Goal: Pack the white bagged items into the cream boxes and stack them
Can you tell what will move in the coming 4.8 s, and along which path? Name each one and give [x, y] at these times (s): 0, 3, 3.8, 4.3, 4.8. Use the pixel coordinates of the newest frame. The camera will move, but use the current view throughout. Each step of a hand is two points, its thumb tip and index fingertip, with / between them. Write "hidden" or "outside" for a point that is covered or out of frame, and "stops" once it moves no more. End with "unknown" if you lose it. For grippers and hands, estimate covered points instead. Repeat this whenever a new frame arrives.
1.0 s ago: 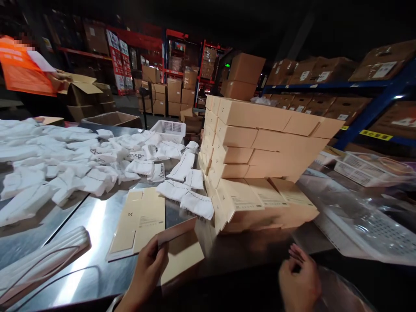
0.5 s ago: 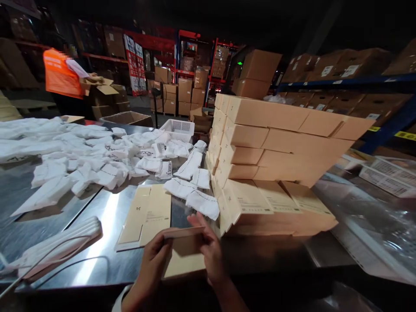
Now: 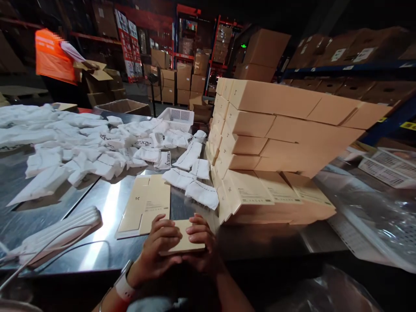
cream cardboard box: [183, 238] [325, 191] stops
cream cardboard box: [146, 205] [179, 235] [183, 264] [184, 266] [185, 269]
left hand: [180, 257]/[179, 241] [168, 258]/[172, 256] unknown
right hand: [183, 264]/[189, 242] [188, 245]/[205, 219] [198, 234]/[202, 214] [193, 244]/[195, 235] [193, 242]/[194, 221]

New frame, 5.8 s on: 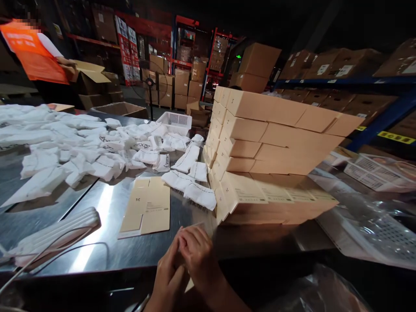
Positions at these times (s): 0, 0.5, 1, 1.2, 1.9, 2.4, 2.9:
cream cardboard box: [188, 273] [187, 272] [183, 273] [181, 276] [182, 282] [181, 283] [142, 222]
white bagged item: [200, 195] [200, 195] [200, 195] [200, 195] [200, 195] [200, 195] [188, 192]
left hand: [183, 260]/[185, 238] [172, 252]/[180, 255] [176, 262]/[179, 253] [172, 262]/[172, 257] [178, 262]/[185, 259] [169, 277]/[177, 252] [120, 240]/[120, 227]
right hand: [184, 235]/[174, 240] [284, 261]/[288, 263] unknown

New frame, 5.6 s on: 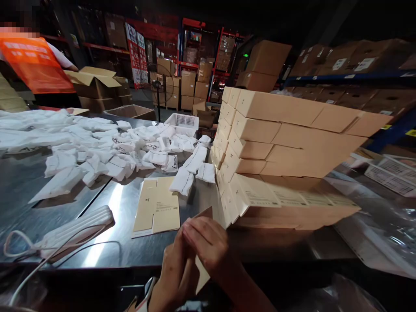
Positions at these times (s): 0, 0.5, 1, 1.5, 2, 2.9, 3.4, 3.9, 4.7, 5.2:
cream cardboard box: [200, 256] [202, 242] [200, 244] [192, 240] [190, 238] [187, 232] [188, 234] [188, 236] [187, 234] [185, 234]
right hand: [190, 231]/[182, 227] [237, 219]/[231, 223] [266, 254]/[265, 252] [209, 238]/[206, 211] [196, 268]/[203, 227] [198, 230]/[196, 214] [189, 259]/[197, 235] [191, 257]/[194, 243] [202, 239]/[192, 239] [200, 261]/[195, 245]

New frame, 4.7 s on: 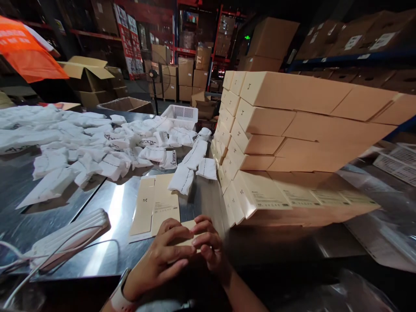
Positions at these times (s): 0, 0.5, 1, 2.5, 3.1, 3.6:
cream cardboard box: [187, 241] [185, 241] [270, 194] [275, 185] stops
cream cardboard box: [155, 205] [155, 205] [157, 208] [189, 257] [182, 266] [191, 274]
left hand: [185, 257]/[198, 252] [174, 267]/[179, 263] [153, 196]/[147, 192] [168, 242]/[174, 231] [164, 260]/[171, 255] [177, 254]/[186, 249]
right hand: [204, 249]/[192, 248] [202, 277]/[196, 254] [279, 216]/[316, 194] [217, 243]/[211, 250] [194, 259]/[218, 227] [211, 241]/[200, 236]

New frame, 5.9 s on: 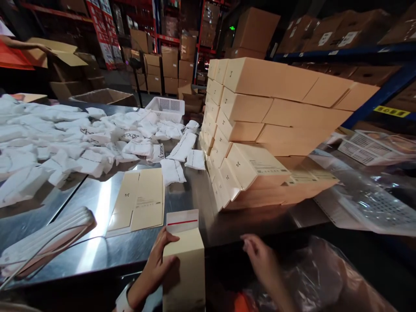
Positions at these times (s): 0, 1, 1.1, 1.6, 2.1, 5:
cream cardboard box: [184, 264] [182, 258] [182, 258] [182, 257] [183, 257] [180, 247]
left hand: [175, 254]/[177, 241] [179, 252]/[183, 249] [179, 253]/[183, 249] [177, 254]/[181, 251] [167, 255]/[182, 253] unknown
right hand: [243, 240]/[247, 238] [189, 260]/[187, 245] [190, 262]/[188, 246] [190, 265]/[186, 244] [188, 263]/[183, 263] [171, 228]/[160, 221]

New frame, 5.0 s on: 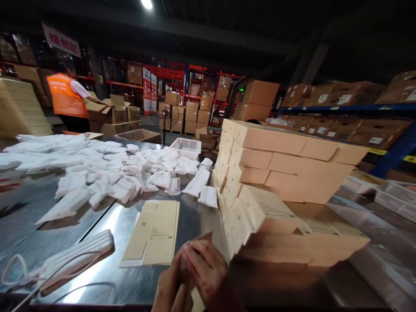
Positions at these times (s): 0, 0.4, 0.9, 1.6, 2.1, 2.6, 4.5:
cream cardboard box: [195, 277] [194, 278] [187, 276] [191, 273] [190, 277] [194, 275] [307, 218]
right hand: [188, 256]/[179, 248] [193, 257]/[185, 261] unknown

